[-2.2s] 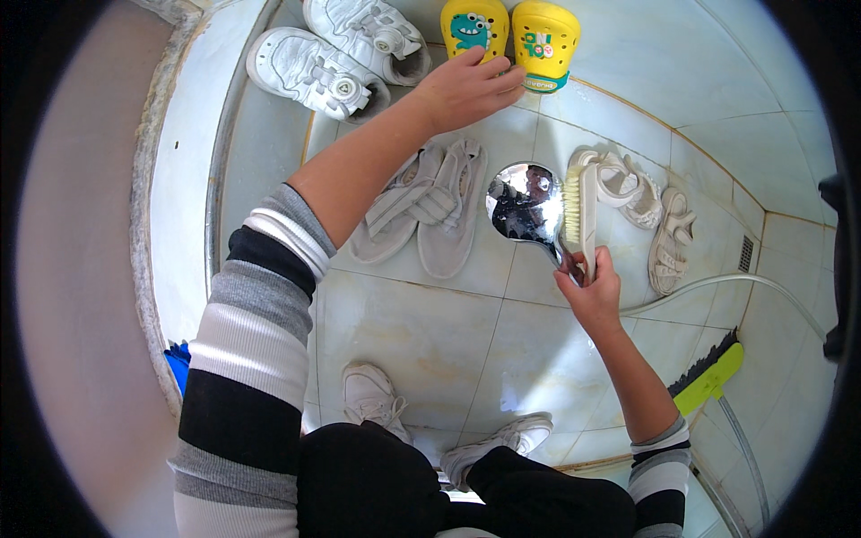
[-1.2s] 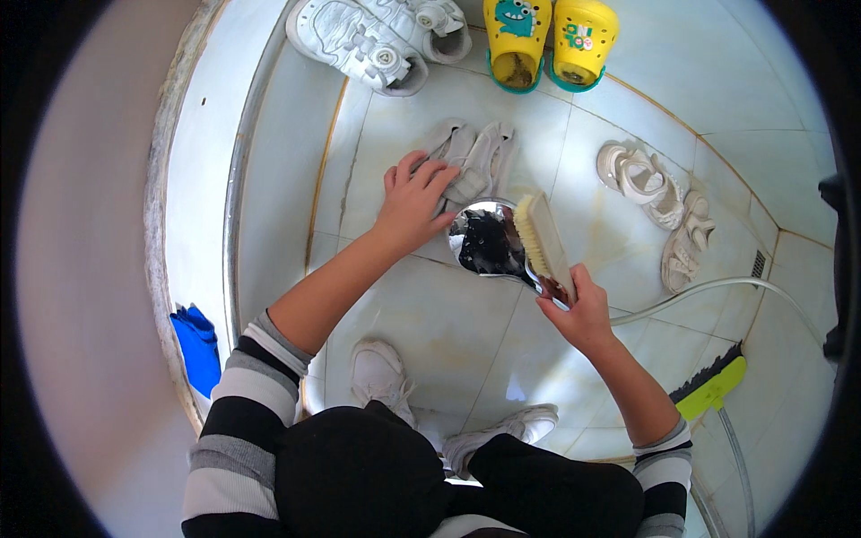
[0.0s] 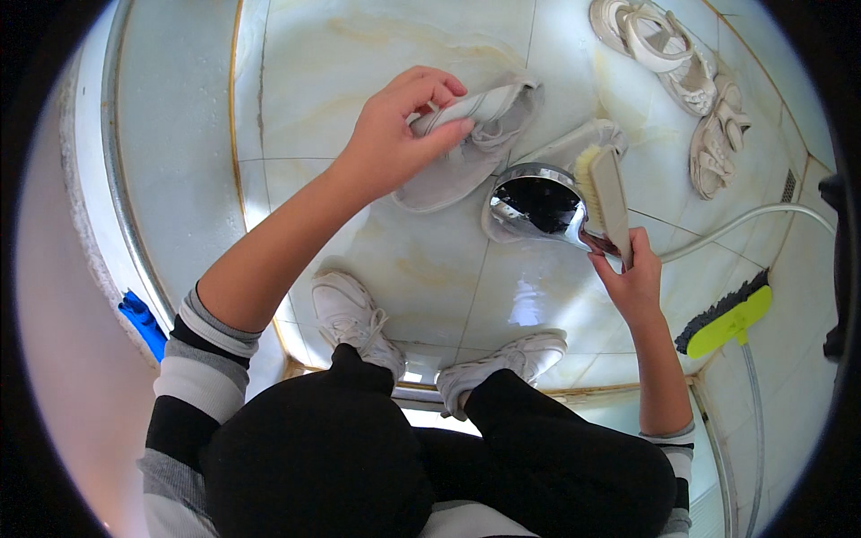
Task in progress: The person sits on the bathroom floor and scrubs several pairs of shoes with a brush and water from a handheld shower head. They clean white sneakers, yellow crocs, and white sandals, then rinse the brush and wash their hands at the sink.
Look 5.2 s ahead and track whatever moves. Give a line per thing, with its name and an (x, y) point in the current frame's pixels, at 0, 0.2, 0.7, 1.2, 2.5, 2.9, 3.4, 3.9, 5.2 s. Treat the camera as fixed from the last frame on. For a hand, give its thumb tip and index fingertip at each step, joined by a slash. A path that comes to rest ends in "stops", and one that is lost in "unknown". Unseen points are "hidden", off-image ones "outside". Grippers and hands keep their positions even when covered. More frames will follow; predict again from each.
chrome shower head: (538, 204) (540, 202) (540, 205) (540, 205) (537, 206) (528, 227) (525, 217) stops
cream scrubbing brush: (605, 196) (608, 198) (659, 174) (647, 144) (609, 83) (609, 180) (557, 189) (586, 155) (562, 108)
grey striped cloth: (464, 110) (447, 167) (417, 128) hidden hidden hidden hidden hidden hidden
left hand: (465, 124)/(453, 115) (456, 173)/(441, 168) (448, 64)/(441, 35) (444, 185)/(455, 147) (492, 193)/(506, 163) (500, 241)/(512, 196) (493, 229)/(497, 182) (500, 227)/(496, 185) (496, 229)/(483, 185)
right hand: (592, 253)/(615, 240) (593, 257)/(618, 243) (630, 228)/(635, 219) (652, 215)/(660, 182) (617, 154)/(625, 133) (635, 235)/(624, 198) (623, 231)/(599, 199) (623, 222)/(610, 183) (600, 178)/(575, 145)

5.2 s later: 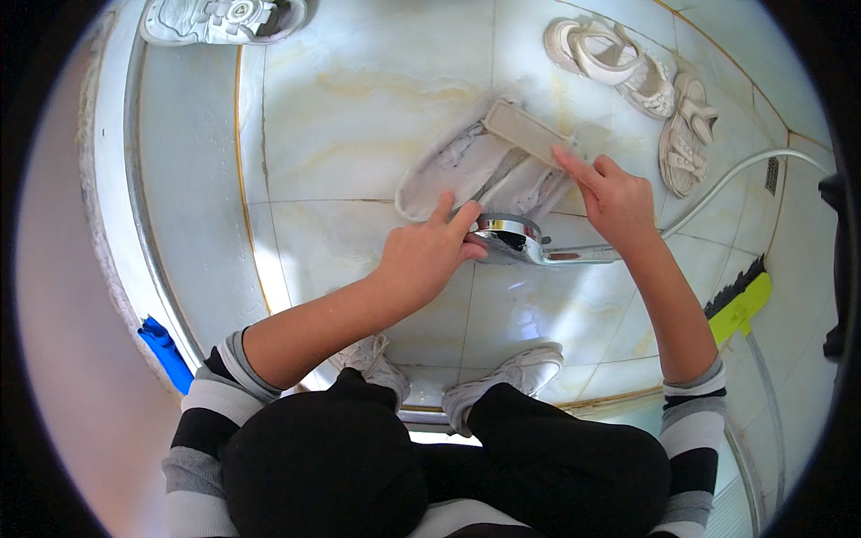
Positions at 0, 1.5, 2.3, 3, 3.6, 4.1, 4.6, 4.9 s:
cream scrubbing brush: (530, 134) (541, 187) (558, 181) (465, 197) (486, 156) (450, 186) (520, 119) (481, 160)
white canvas lace-up shoe: (455, 161) (455, 161) (455, 161) (455, 161) (468, 143) (461, 131) (464, 132) (471, 127)
left hand: (479, 252)/(465, 214) (475, 245)/(463, 211) (479, 245)/(461, 213) (464, 260)/(451, 232) stops
right hand: (572, 195)/(544, 167) (585, 237)/(564, 207) (606, 230)/(584, 197) (546, 210)/(507, 193) (552, 193)/(515, 172) (540, 194)/(489, 177) (566, 174)/(531, 143) (560, 190)/(523, 165)

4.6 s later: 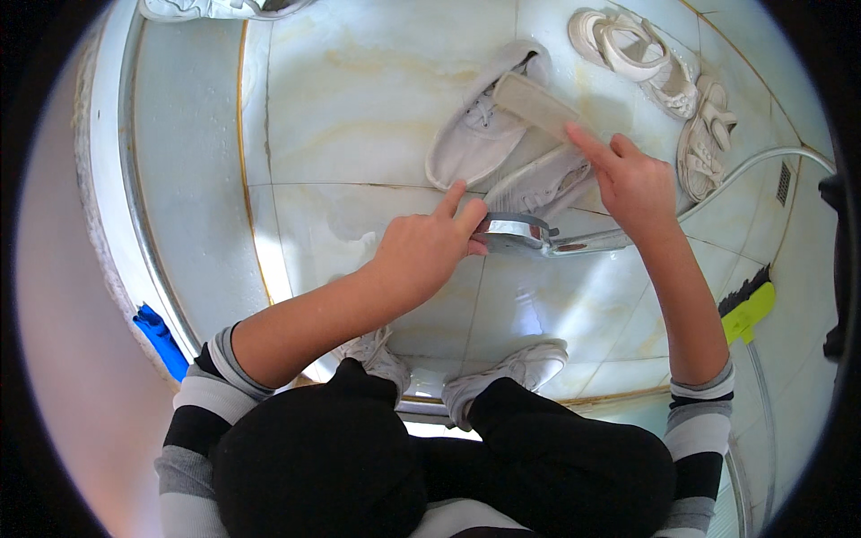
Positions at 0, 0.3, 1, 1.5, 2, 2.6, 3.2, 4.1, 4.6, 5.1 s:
chrome shower head: (514, 234) (514, 233) (514, 231) (515, 230) (506, 230) (506, 230) (506, 230) (506, 230) (508, 228) (529, 190)
cream scrubbing brush: (541, 109) (498, 149) (502, 156) (552, 130) (664, 75) (671, 101) stops
white canvas lace-up shoe: (482, 118) (488, 114) (489, 113) (486, 116) (501, 102) (501, 102) (501, 102) (496, 116) (486, 116) (466, 127)
grey striped cloth: hidden hidden hidden hidden (422, 176) (586, 167) (644, 127) (699, 147) stops
left hand: (480, 250)/(463, 220) (479, 250)/(462, 221) (479, 248)/(464, 217) (478, 250)/(465, 216) (454, 152)/(448, 135) (605, 134)/(617, 142) (516, 190)/(514, 177) (476, 122)/(506, 101) (482, 115)/(496, 100) (475, 114)/(471, 88)
right hand: (584, 169)/(550, 135) (576, 185)/(540, 157) (578, 188)/(546, 164) (603, 185)/(583, 144) (672, 139)/(683, 111) (591, 154)/(583, 116) (639, 148)/(635, 125) (574, 205)/(573, 193) (554, 263)/(566, 234) (582, 232)/(593, 222)

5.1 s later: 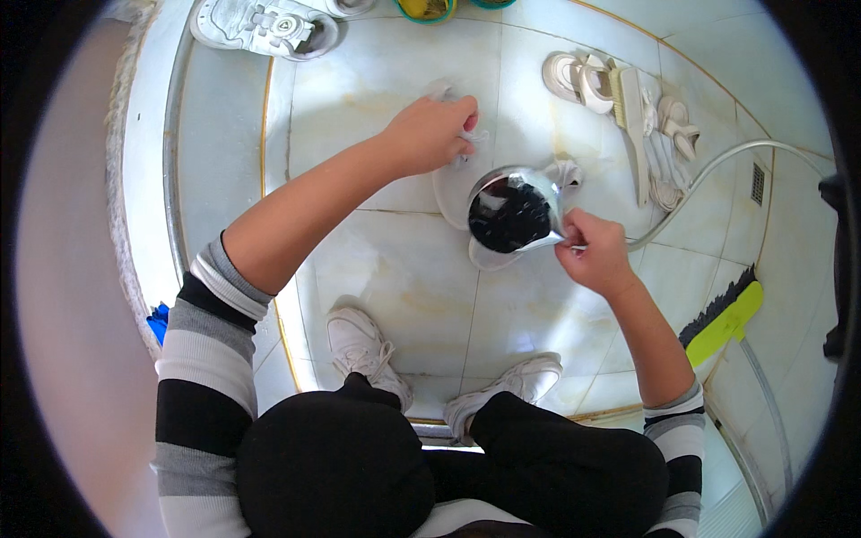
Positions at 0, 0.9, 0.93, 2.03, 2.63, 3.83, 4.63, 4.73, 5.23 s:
chrome shower head: (515, 211) (496, 240) (493, 243) (445, 257) (450, 270) (518, 239) (559, 209) (547, 213) (551, 267)
white canvas lace-up shoe: (460, 159) (474, 146) (477, 149) (477, 168) (490, 170) (469, 143) stops
white canvas lace-up shoe: (554, 180) (554, 180) (554, 180) (554, 180) (554, 180) (554, 180) (486, 245) (480, 250) (520, 211)
left hand: (467, 149)/(463, 127) (450, 143)/(468, 131) (452, 150)/(468, 136) (459, 216)/(462, 208) (464, 198)/(473, 187) (476, 214)/(498, 206) (492, 231)/(503, 228) (482, 233)/(490, 227) (507, 232)/(511, 224)
right hand: (564, 246)/(573, 235) (539, 265)/(535, 240) (537, 266)/(528, 236) (508, 275)/(475, 225) (511, 279)/(485, 232) (564, 256)/(556, 227) (589, 235)/(581, 207) (582, 237)/(572, 210) (593, 270)/(574, 249)

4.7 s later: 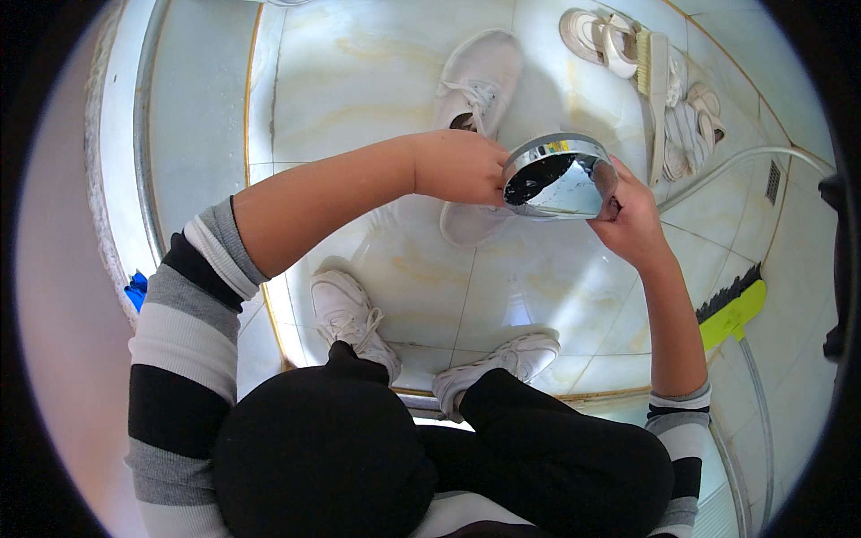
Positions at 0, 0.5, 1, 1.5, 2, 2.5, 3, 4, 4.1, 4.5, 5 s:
chrome shower head: (558, 178) (558, 238) (562, 288) (539, 273) (556, 235) (531, 250) (542, 245) (535, 257) (532, 248) (480, 212) (487, 193)
white canvas lace-up shoe: (476, 89) (476, 89) (476, 89) (476, 89) (476, 89) (476, 89) (476, 89) (476, 89) (476, 89) (452, 117) (437, 143)
white canvas lace-up shoe: (482, 213) (529, 172) (588, 201) (535, 173) (524, 171) (527, 170) (523, 169) (525, 179) (516, 191) stops
left hand: (485, 194)/(494, 189) (512, 196)/(516, 187) (542, 211)/(546, 210) (515, 215)/(508, 201) (514, 197)/(517, 186) (510, 204)/(505, 196) (515, 202)/(508, 195) (503, 216)/(505, 199) (483, 177)/(479, 155) (437, 176)/(428, 162) (437, 201)/(431, 168)
right hand: (594, 209)/(586, 178) (603, 245)/(583, 220) (601, 267)/(590, 217) (582, 277)/(574, 237) (594, 273)/(588, 235) (580, 274)/(567, 227) (588, 276)/(574, 238) (580, 279)/(566, 242) (575, 271)/(564, 235) (526, 246)/(527, 215) (530, 224)/(536, 208)

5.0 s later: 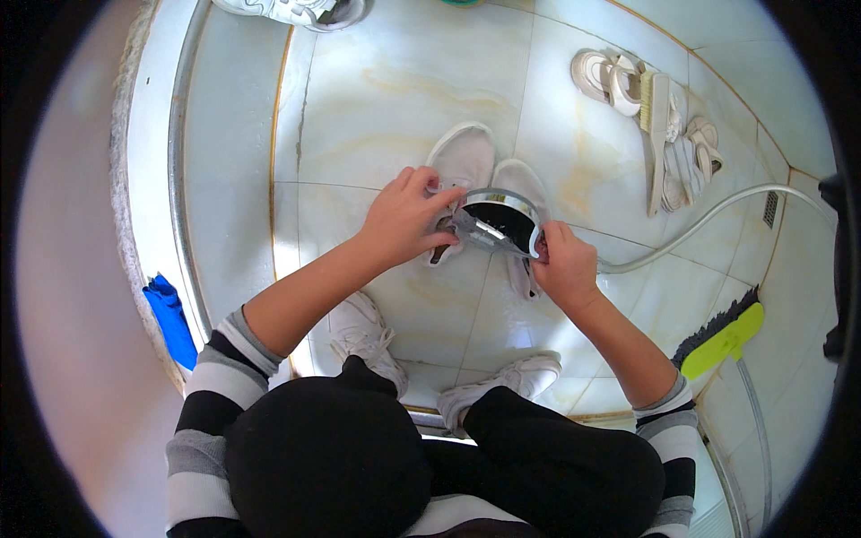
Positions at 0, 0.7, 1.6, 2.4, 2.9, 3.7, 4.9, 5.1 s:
chrome shower head: (498, 222) (551, 208) (544, 287) (481, 200) (412, 155) (429, 182) (444, 197) (445, 198)
white canvas lace-up shoe: (455, 175) (457, 182) (459, 196) (290, 145) (248, 122) (256, 126) stops
white canvas lace-up shoe: (522, 215) (522, 215) (523, 216) (337, 106) (287, 74) (307, 74) (246, 55) (244, 57)
left hand: (452, 228)/(448, 197) (476, 240)/(497, 238) (498, 244)/(515, 239) (370, 150)/(369, 140) (312, 108)/(319, 93) (286, 78)/(291, 51) (235, 48)/(229, 25) (238, 49)/(229, 31)
right hand: (536, 252)/(543, 237) (581, 247)/(590, 228) (585, 299)/(586, 283) (529, 241)/(537, 225) (460, 207)/(471, 191) (478, 232)/(488, 216) (489, 244)/(496, 226) (490, 243)/(496, 225)

